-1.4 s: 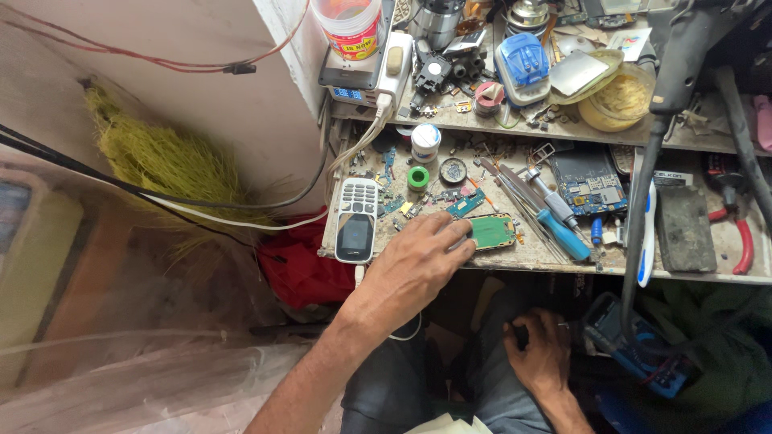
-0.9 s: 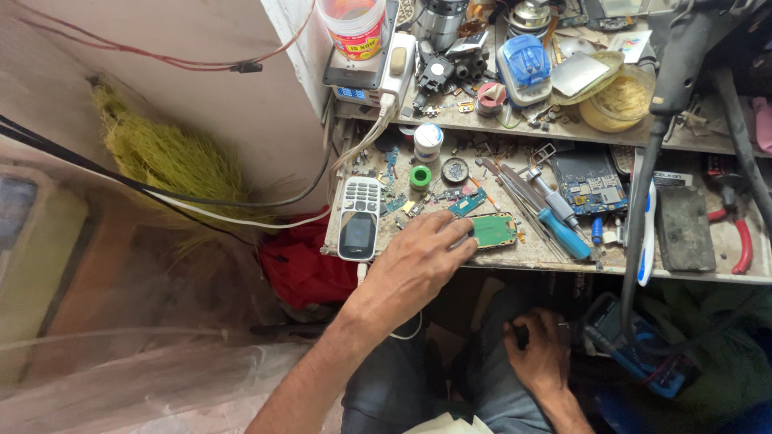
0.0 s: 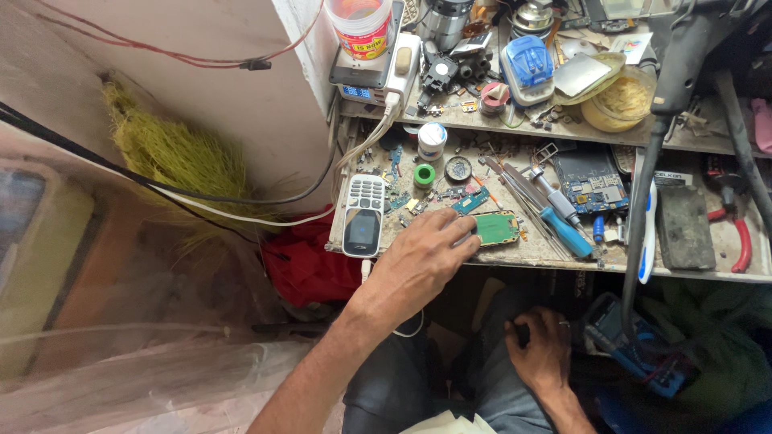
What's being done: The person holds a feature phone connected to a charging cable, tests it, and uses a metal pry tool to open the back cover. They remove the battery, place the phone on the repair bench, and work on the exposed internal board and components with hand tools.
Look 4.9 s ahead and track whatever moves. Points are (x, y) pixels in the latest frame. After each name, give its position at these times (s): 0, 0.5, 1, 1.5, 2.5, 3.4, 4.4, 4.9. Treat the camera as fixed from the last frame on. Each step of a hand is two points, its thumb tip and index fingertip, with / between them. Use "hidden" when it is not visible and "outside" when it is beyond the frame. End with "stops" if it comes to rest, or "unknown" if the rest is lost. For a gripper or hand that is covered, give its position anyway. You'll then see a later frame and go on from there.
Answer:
left hand: (456, 258)/(472, 241) (453, 264)/(475, 247) (444, 282)/(477, 273) (450, 287)/(481, 279) (452, 267)/(472, 250) (454, 257)/(468, 240) stops
right hand: (508, 326)/(519, 322) (507, 329)/(518, 325) (501, 362)/(521, 346) (511, 387)/(548, 350) (512, 342)/(543, 304) (507, 333)/(538, 297) stops

